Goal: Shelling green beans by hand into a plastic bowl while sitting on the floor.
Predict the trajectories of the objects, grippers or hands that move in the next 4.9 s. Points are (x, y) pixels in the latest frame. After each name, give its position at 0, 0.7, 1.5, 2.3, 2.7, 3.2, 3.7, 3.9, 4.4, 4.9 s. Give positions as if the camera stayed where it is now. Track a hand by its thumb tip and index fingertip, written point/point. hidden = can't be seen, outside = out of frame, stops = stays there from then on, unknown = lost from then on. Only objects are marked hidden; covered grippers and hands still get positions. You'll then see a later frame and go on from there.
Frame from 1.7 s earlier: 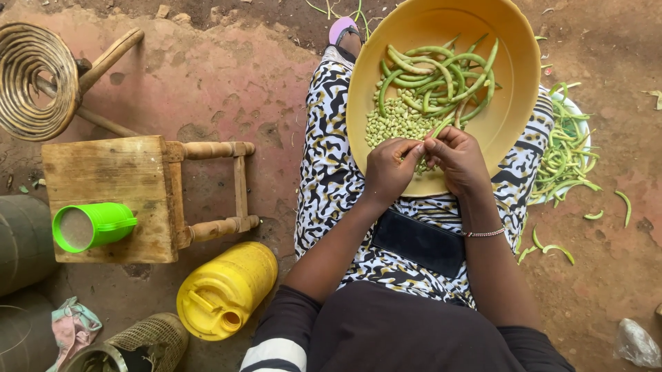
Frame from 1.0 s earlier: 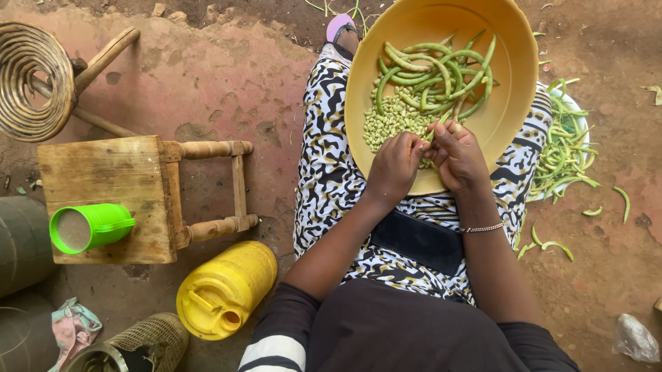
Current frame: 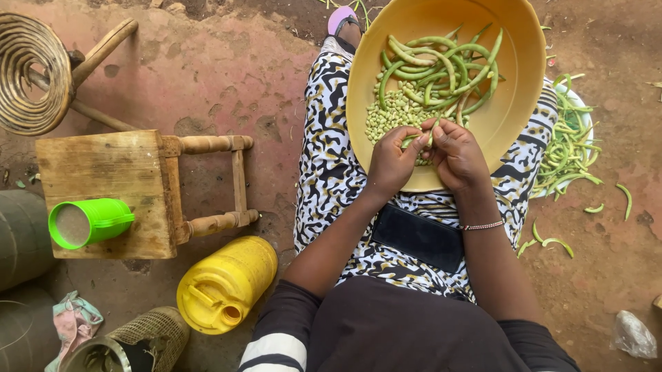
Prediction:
green bean pod: (426, 135) (414, 136) (415, 130) (536, 207) hidden hidden hidden hidden hidden hidden
pale yellowish bean pod: (461, 104) (461, 104) (461, 104) (461, 104) (457, 94) (448, 126) (394, 140) (395, 130) (402, 147) (392, 132)
left hand: (424, 136)/(424, 140) (424, 139)/(422, 135) (417, 130)/(416, 128) (382, 120)/(388, 103) (384, 121)/(392, 112) (405, 131)/(412, 120) (395, 128)/(410, 131) (402, 127)/(412, 128) (403, 131)/(411, 145) (393, 124)/(415, 119)
right hand: (437, 127)/(427, 125) (431, 131)/(432, 124) (415, 142)/(421, 121) (552, 192)/(560, 177) (445, 116)/(465, 104) (459, 124)/(454, 111) (404, 155)/(402, 163) (413, 146)/(408, 156) (425, 152)/(420, 166) (419, 144)/(417, 131)

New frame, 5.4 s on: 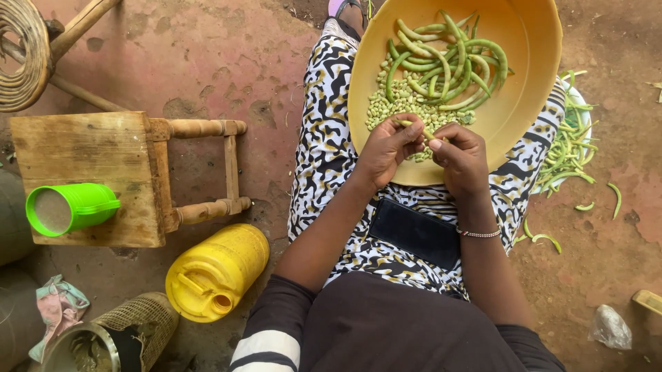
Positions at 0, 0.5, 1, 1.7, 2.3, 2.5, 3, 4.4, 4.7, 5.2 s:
pale yellowish bean pod: (420, 129) (434, 139) (431, 136) (427, 136) (405, 126) (404, 127) (417, 125) (440, 136) (432, 147) (447, 146)
left hand: (416, 124)/(417, 121) (440, 141)/(438, 137) (427, 130)/(431, 144) (417, 124)/(422, 143) (399, 116)/(409, 120) (400, 115)/(405, 116) (427, 130)/(427, 115) (425, 135)/(428, 134) (422, 142)/(426, 141) (435, 142)/(437, 144)
right hand: (431, 144)/(433, 144) (448, 144)/(447, 146) (436, 145)/(437, 146) (437, 143)/(437, 148) (463, 131)/(469, 137) (437, 132)/(451, 128) (423, 133)/(424, 127) (458, 126)/(452, 122) (455, 130)/(443, 136) (454, 132)/(447, 127)

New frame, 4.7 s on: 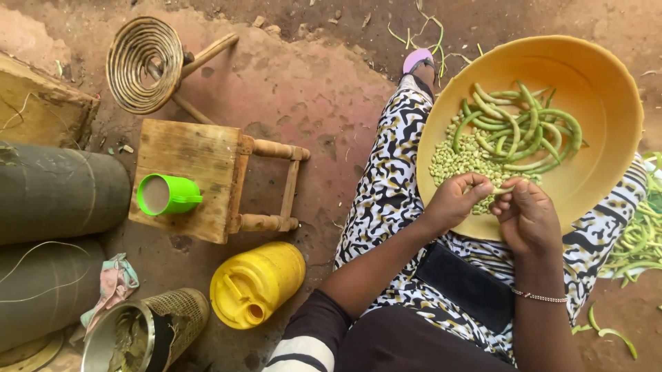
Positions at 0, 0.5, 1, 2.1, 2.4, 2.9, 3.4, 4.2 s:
pale yellowish bean pod: (501, 190) (510, 193) (499, 191) (494, 187) (501, 184) (522, 188) hidden hidden
left hand: (487, 188)/(491, 190) (501, 190)/(502, 193) (490, 180)/(491, 188) (489, 175)/(491, 181) (481, 173)/(485, 177) (471, 159)/(483, 160) (457, 158)/(486, 159) (475, 167)/(482, 163)
right hand: (523, 183)/(510, 188) (521, 186)/(514, 181) (508, 188)/(500, 173) (493, 189)/(499, 185) (510, 184)/(505, 174) (525, 185)/(516, 182) (557, 212)/(547, 224) (502, 196)/(505, 198)

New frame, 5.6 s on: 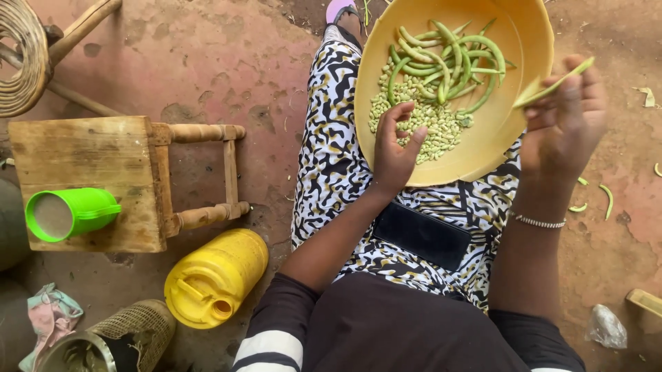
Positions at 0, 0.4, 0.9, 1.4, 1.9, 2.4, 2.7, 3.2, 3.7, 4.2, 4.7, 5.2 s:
long light green bean pod: (553, 84) (463, 123) (451, 146) (460, 124) (449, 123) (446, 126) (445, 123) (433, 122) (430, 127) (424, 138) (425, 129) (429, 125)
left hand: (426, 128)/(415, 106) (443, 140)/(447, 134) (444, 149)/(443, 157) (444, 135)/(447, 133) (434, 133)/(435, 134) (438, 134)/(437, 132) (432, 132)/(436, 132) (418, 128)/(422, 133) (436, 124)/(425, 124) (420, 119)/(420, 131) (420, 120)/(423, 133) (419, 118)/(423, 127)
right hand: (570, 76)/(569, 66) (473, 119)/(470, 117) (464, 123)/(454, 126) (476, 115)/(459, 111) (440, 129)/(445, 112) (449, 128)/(447, 117) (441, 131)/(441, 118) (427, 131)/(428, 120) (428, 127)/(427, 130) (438, 122)/(425, 130) (430, 129)/(430, 121) (445, 115)/(440, 112)

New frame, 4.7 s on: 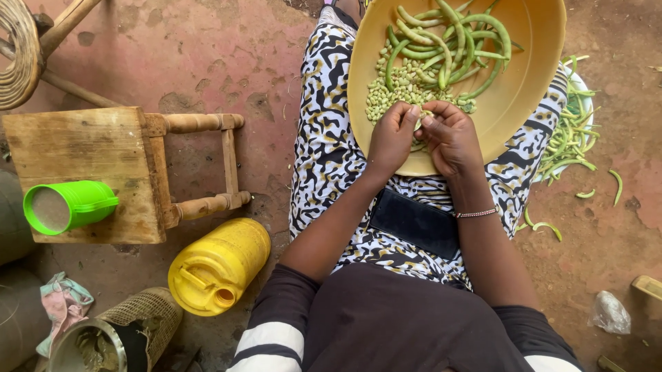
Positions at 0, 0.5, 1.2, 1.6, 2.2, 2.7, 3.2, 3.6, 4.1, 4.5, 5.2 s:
long light green bean pod: (421, 119) (424, 114) (412, 101) (407, 100) (443, 128) (447, 97) (441, 118) (438, 129) (430, 117) (408, 112) (412, 116)
left hand: (415, 109)/(420, 122) (414, 107)/(419, 116) (411, 107)/(399, 93) (406, 104)/(389, 88) (434, 136)/(440, 136) (436, 137)/(434, 131) (442, 139)/(437, 135) (426, 140)/(434, 137) (423, 123)/(419, 128) (412, 111)/(413, 120) (420, 119)/(417, 117)
right hand: (427, 118)/(428, 109) (442, 103)/(437, 99) (416, 116)/(416, 111) (431, 106)/(429, 102) (450, 116)/(451, 109) (450, 111)/(445, 111) (450, 110)/(430, 110) (448, 112)/(437, 108) (458, 107)/(455, 96) (420, 128)/(421, 122) (436, 119)/(424, 135)

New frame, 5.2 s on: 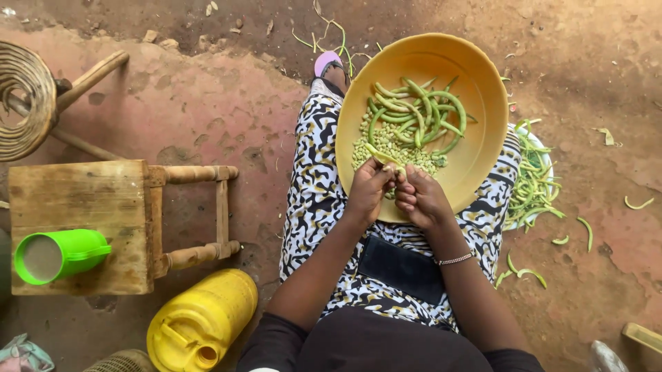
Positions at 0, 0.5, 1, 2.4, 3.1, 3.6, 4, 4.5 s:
long light green bean pod: (389, 162) (379, 152) (393, 166) (401, 151) (416, 160) (406, 169) (411, 160) (404, 157)
left hand: (395, 164)/(393, 163) (388, 161)/(384, 158) (392, 166)/(387, 159) (392, 165)/(395, 165) (399, 171)/(402, 176) (387, 162)/(388, 163) (400, 176)/(403, 172) (395, 172)/(390, 158)
right hand: (411, 165)/(402, 178) (395, 166)/(391, 167) (400, 167)/(397, 173) (406, 157)/(400, 157) (411, 160)/(411, 155) (401, 168)/(408, 162) (411, 163)/(410, 150) (407, 158)/(423, 158)

